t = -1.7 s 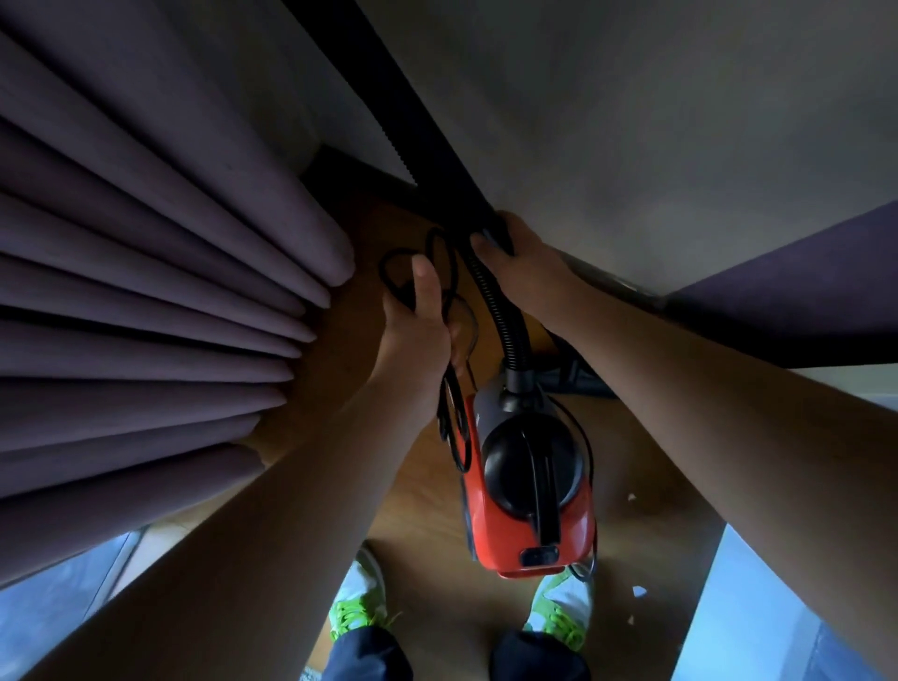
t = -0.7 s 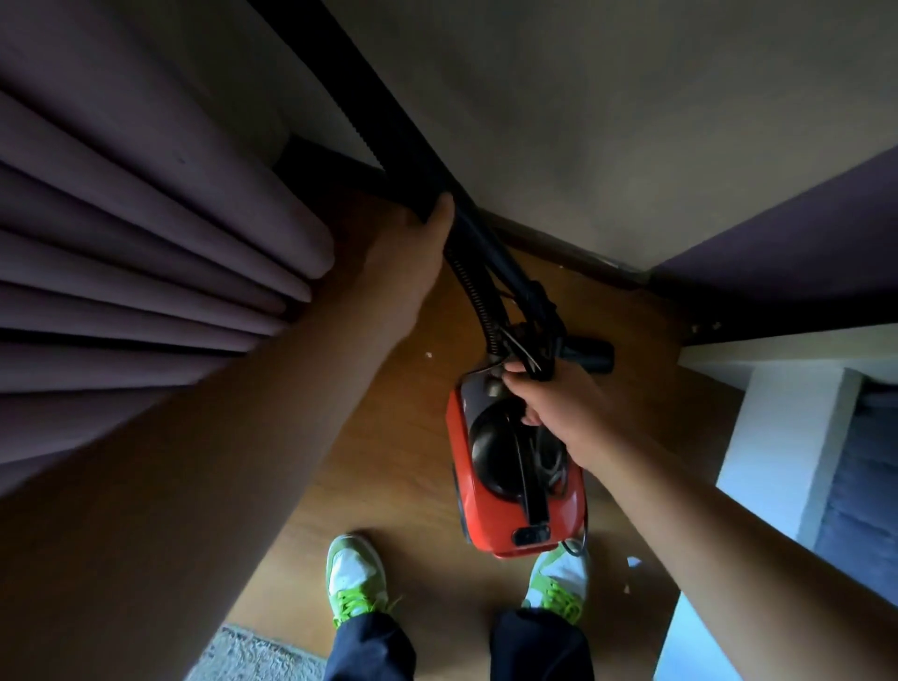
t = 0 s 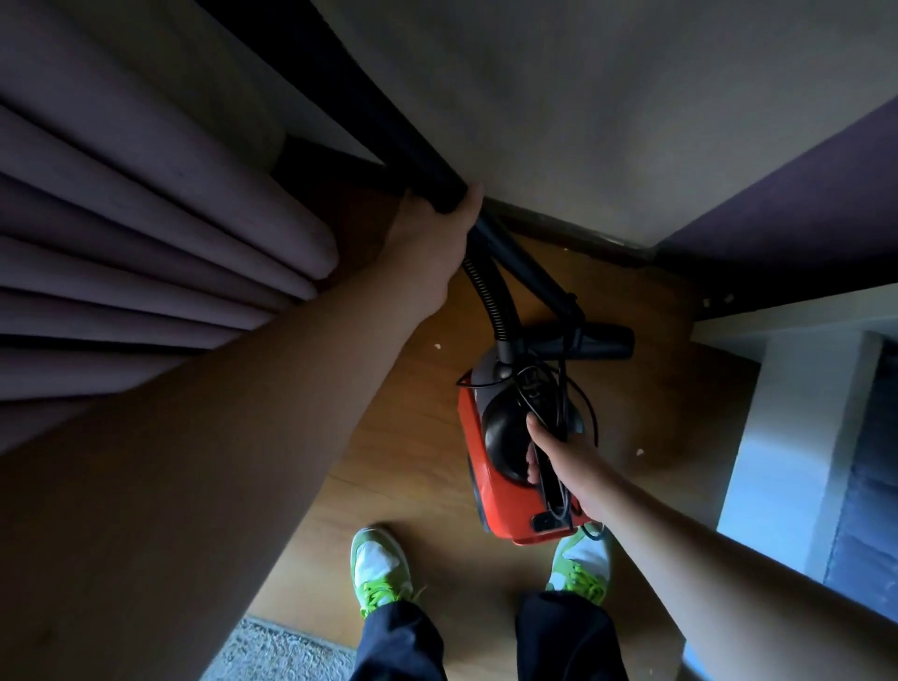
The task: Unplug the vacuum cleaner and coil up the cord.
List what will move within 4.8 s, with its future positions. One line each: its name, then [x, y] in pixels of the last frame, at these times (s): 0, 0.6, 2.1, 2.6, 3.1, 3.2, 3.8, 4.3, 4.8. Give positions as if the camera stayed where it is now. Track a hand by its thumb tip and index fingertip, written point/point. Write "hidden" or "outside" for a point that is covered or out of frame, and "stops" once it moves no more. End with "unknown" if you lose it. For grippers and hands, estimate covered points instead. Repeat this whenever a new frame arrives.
red and black canister vacuum cleaner: [522, 452] [643, 677] hidden hidden hidden hidden hidden hidden hidden
black vacuum wand with hose: [418, 161] [130, 15] hidden hidden hidden hidden hidden hidden hidden
coiled black power cord: [544, 410] [581, 451] hidden hidden hidden hidden hidden hidden hidden
left hand: [484, 184]/[457, 188] [455, 229]/[422, 212] unknown
right hand: [527, 415]/[529, 465] [574, 495]/[617, 570] unknown

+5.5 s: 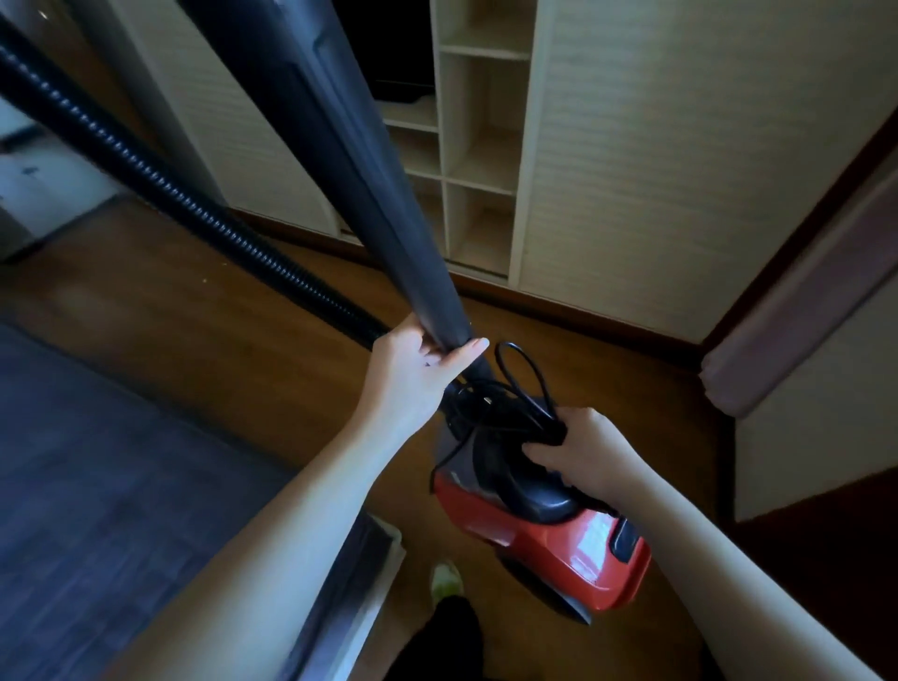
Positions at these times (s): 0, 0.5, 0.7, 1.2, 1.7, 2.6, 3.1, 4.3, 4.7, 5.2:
red and black canister vacuum cleaner: [540, 513] [432, 322] [403, 280] [326, 203] [199, 190] [61, 136] outside outside outside outside
black vacuum wand with hose: [376, 197] [279, 110] [255, 94] [164, 74] outside outside outside outside outside outside
coiled black power cord: [508, 404] [412, 261] [385, 228] [290, 171] [160, 173] [10, 122] outside outside outside outside
left hand: [475, 346]/[455, 327] [365, 201]/[352, 200] [340, 173]/[329, 175] [248, 120]/[236, 120] [101, 134]/[91, 134] outside outside outside outside outside
right hand: [523, 448]/[528, 438] [422, 288]/[426, 282] [396, 253]/[400, 248] [306, 184]/[309, 185] [175, 178]/[177, 180] [27, 125]/[29, 129] outside outside outside outside

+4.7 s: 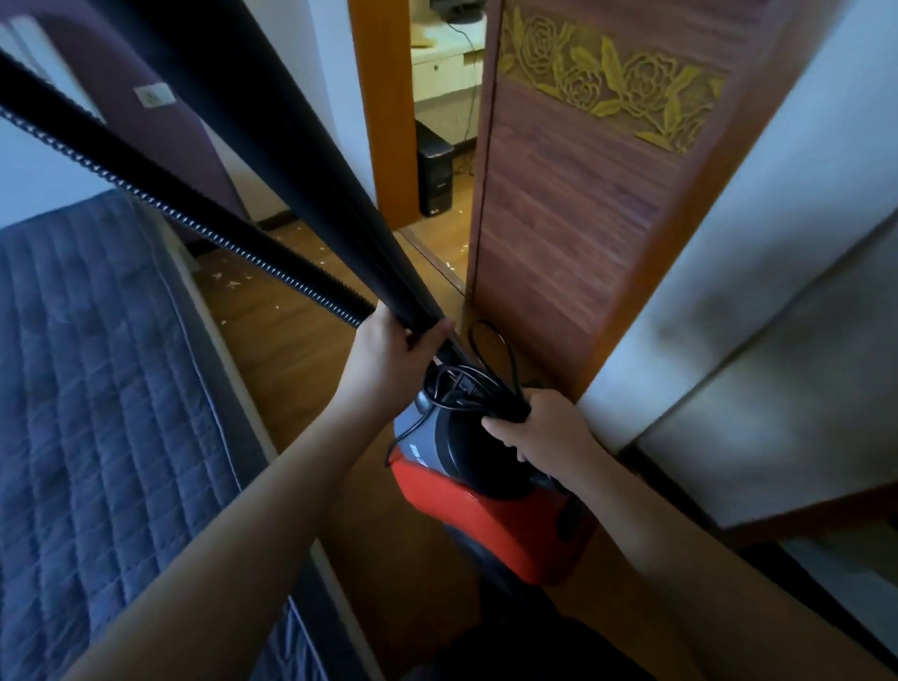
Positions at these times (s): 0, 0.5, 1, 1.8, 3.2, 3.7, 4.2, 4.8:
red and black canister vacuum cleaner: [491, 484] [450, 303] [320, 221] [260, 137] hidden hidden [244, 239] [254, 252]
black vacuum wand with hose: [330, 197] [241, 82] [124, 13] outside [94, 24] [139, 109] [174, 150] [182, 168]
coiled black power cord: [474, 385] [413, 251] [291, 179] [227, 114] hidden hidden [236, 225] [236, 242]
left hand: [448, 321]/[433, 312] [379, 183]/[365, 186] [234, 106]/[220, 107] [170, 37]/[162, 40] [137, 62]/[137, 63] [171, 129]/[170, 130] [190, 161]/[189, 162] [195, 177]/[193, 177]
right hand: [489, 417]/[503, 433] [425, 270]/[429, 272] [305, 194]/[313, 196] [234, 123]/[247, 128] unknown

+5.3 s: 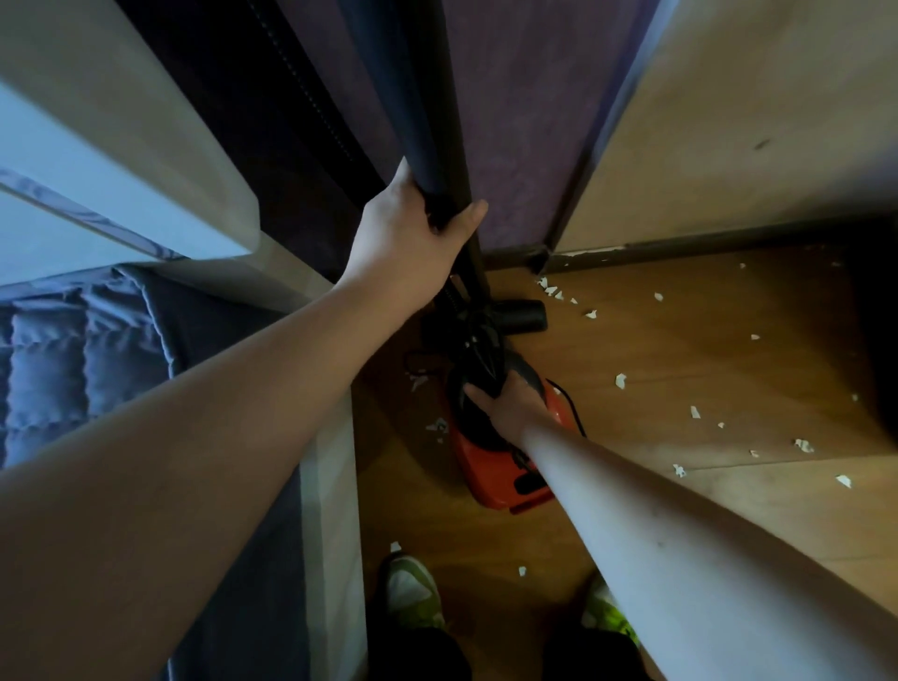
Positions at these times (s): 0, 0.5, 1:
black vacuum wand with hose: [435, 154] [423, 176] [427, 189]
coiled black power cord: [477, 354] [512, 361] [492, 396]
left hand: [477, 198]/[451, 174] [457, 230]/[412, 211] [445, 408]/[434, 382]
right hand: [465, 382]/[493, 376] [523, 388]/[534, 381] [498, 416]/[514, 380]

